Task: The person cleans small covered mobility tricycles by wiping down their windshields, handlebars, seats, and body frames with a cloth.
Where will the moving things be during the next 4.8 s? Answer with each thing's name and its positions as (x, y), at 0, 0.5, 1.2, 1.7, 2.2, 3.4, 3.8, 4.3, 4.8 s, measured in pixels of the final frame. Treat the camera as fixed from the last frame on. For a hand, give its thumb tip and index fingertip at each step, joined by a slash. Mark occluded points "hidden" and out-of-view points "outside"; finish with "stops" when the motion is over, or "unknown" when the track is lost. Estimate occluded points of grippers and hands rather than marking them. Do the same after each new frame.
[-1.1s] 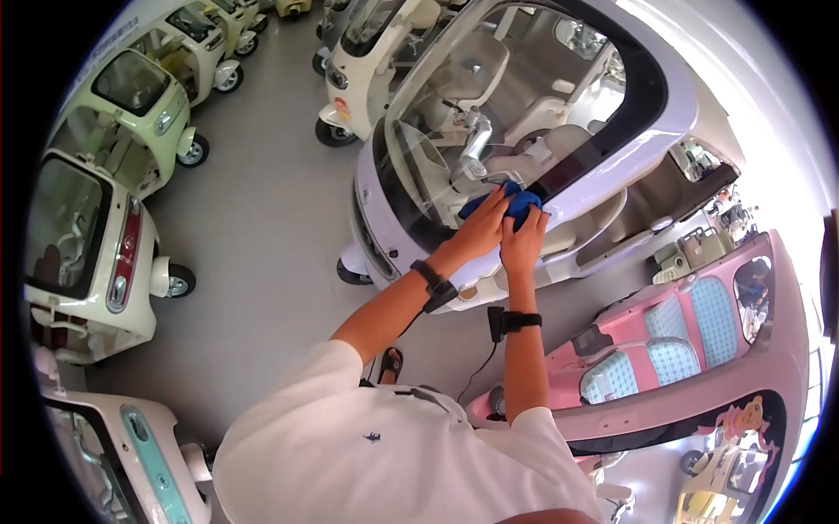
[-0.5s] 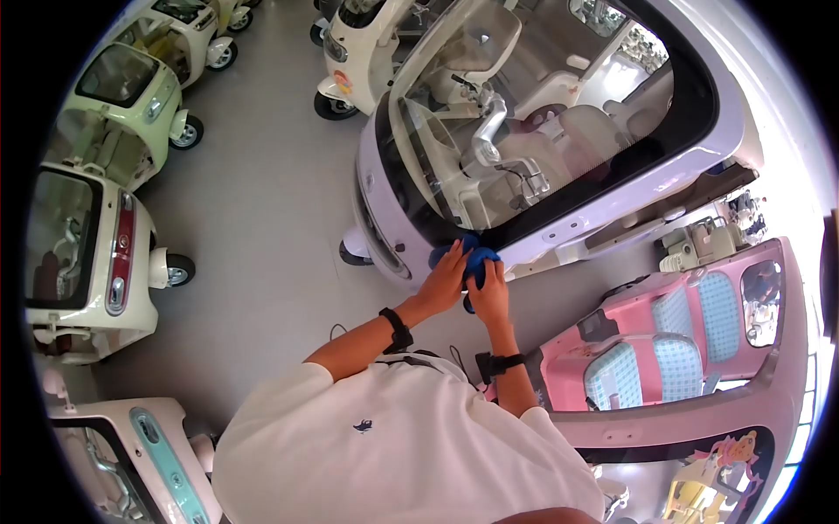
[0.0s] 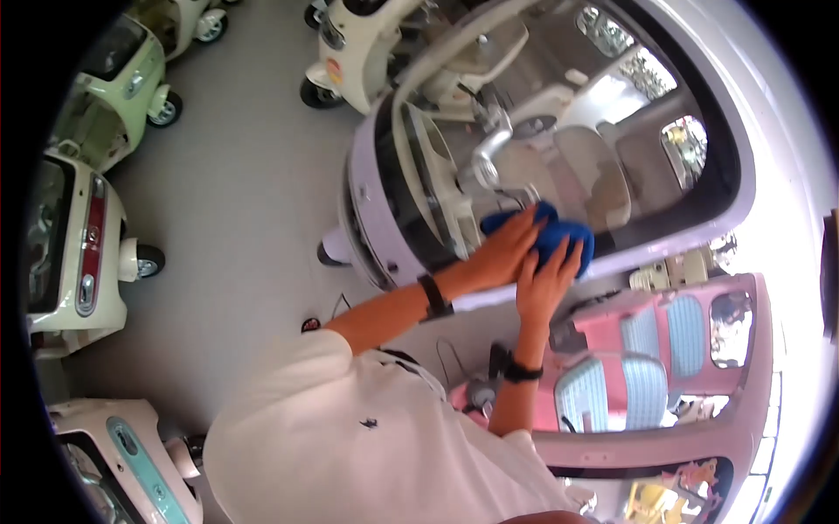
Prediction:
blue cleaning cloth: (551, 234) (423, 251) (396, 198) (436, 159) (425, 168) (423, 128) (433, 122) (414, 78) (425, 57)
left hand: (530, 253)/(541, 221) (397, 268)/(408, 246) (379, 229)/(388, 197) (414, 183)/(424, 148) (398, 201)/(412, 184) (390, 136)/(411, 118) (387, 129)/(409, 109) (359, 38)/(368, 56) outside
right hand: (532, 253)/(564, 238) (404, 268)/(427, 248) (387, 231)/(402, 199) (422, 188)/(456, 163) (403, 185)/(428, 158) (406, 149)/(436, 131) (423, 133)/(452, 132) (417, 84)/(439, 67) (435, 58)/(444, 43)

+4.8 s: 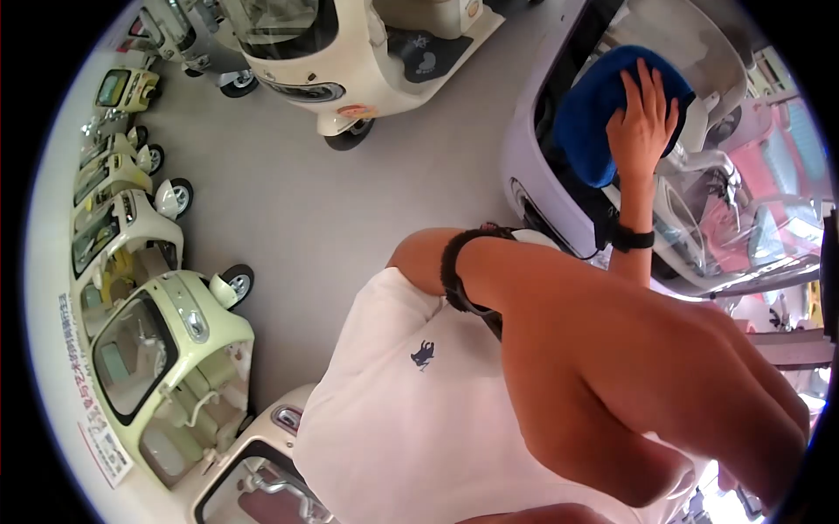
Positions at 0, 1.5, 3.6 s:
blue cleaning cloth: (616, 111) (646, 156) hidden
right hand: (631, 108)/(625, 73) (662, 167)/(703, 184) unknown

